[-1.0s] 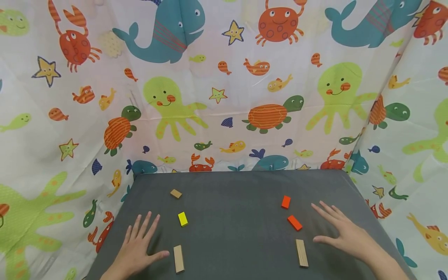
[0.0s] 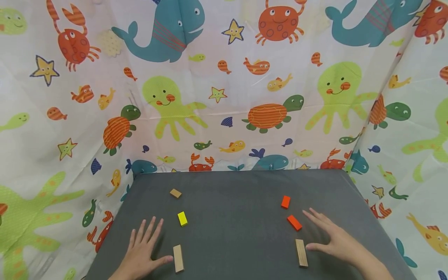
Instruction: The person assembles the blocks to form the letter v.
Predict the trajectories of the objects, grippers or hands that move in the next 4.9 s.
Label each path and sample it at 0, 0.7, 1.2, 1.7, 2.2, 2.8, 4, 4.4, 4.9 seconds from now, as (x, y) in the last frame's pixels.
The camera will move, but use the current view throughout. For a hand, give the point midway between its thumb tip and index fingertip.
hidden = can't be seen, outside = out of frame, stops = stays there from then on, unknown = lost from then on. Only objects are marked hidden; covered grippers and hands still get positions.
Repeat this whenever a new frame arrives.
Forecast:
long plain wooden block: (178, 258) (178, 258) (178, 258) (178, 258) (178, 258) (178, 258) (180, 253) (183, 248) (187, 243)
left hand: (171, 235) (177, 242) (178, 244) (179, 249) (181, 253) (181, 258) (187, 252) (190, 247) (192, 242)
right hand: (303, 227) (301, 234) (299, 243) (294, 250) (292, 254) (297, 255) unknown

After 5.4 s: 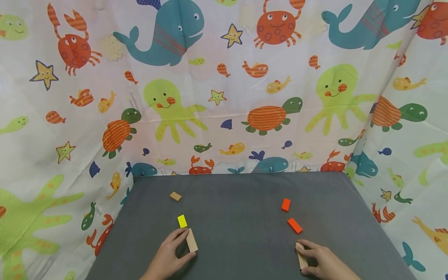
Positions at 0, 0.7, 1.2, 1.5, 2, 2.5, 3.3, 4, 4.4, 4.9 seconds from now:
long plain wooden block: (191, 240) (198, 237) (203, 233) (205, 233) (210, 232) (214, 230) (220, 228) (225, 227) (227, 228) (228, 229)
left hand: (196, 238) (202, 235) (207, 231) (209, 232) (214, 230) (217, 229) (224, 227) (229, 226) stops

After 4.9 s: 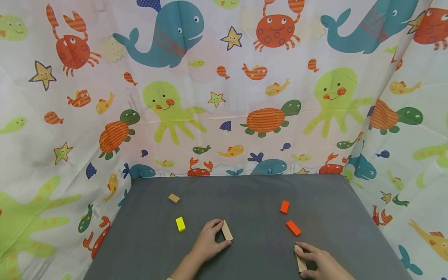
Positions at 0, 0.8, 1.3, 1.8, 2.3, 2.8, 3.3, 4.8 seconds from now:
long plain wooden block: (301, 260) (301, 259) (301, 259) (300, 249) (296, 243) (291, 239) (285, 235) (268, 226)
right hand: (295, 259) (296, 261) (296, 259) (295, 252) (292, 245) (288, 240) (283, 237) (267, 228)

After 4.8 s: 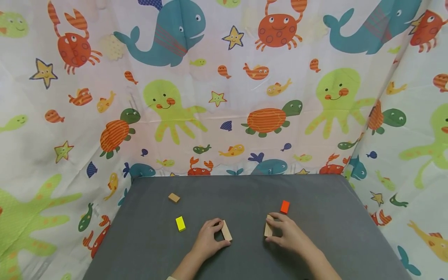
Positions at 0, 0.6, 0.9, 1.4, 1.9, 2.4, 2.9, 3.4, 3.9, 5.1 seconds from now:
long plain wooden block: (269, 226) (264, 225) (262, 224) (259, 225) (255, 224) (249, 224) (246, 225) (240, 228) (238, 230) (237, 230)
right hand: (267, 227) (263, 225) (260, 225) (257, 226) (253, 225) (248, 225) (244, 227) (239, 229) (237, 231) (235, 231)

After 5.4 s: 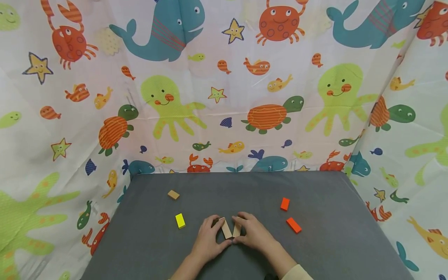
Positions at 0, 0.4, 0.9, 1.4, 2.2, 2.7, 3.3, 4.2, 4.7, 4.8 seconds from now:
red-orange rectangular block: (294, 225) (294, 225) (294, 225) (294, 225) (294, 225) (294, 225) (293, 226) (292, 221) (289, 218) (287, 217)
left hand: (230, 228) (236, 237) (241, 243) stops
right hand: (234, 227) (237, 225) (251, 216) (264, 214) (284, 213) (288, 220) (293, 226) (290, 220) (287, 217) (285, 216)

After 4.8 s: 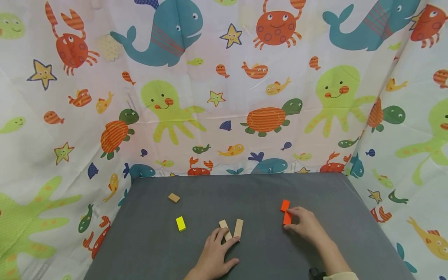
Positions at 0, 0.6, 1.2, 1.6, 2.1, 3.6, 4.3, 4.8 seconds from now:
red-orange rectangular block: (287, 219) (278, 215) (272, 213) (267, 211) (260, 209) (250, 209) (245, 208) (242, 210)
right hand: (285, 218) (277, 214) (271, 212) (266, 210) (259, 208) (249, 208) (245, 208) (241, 210)

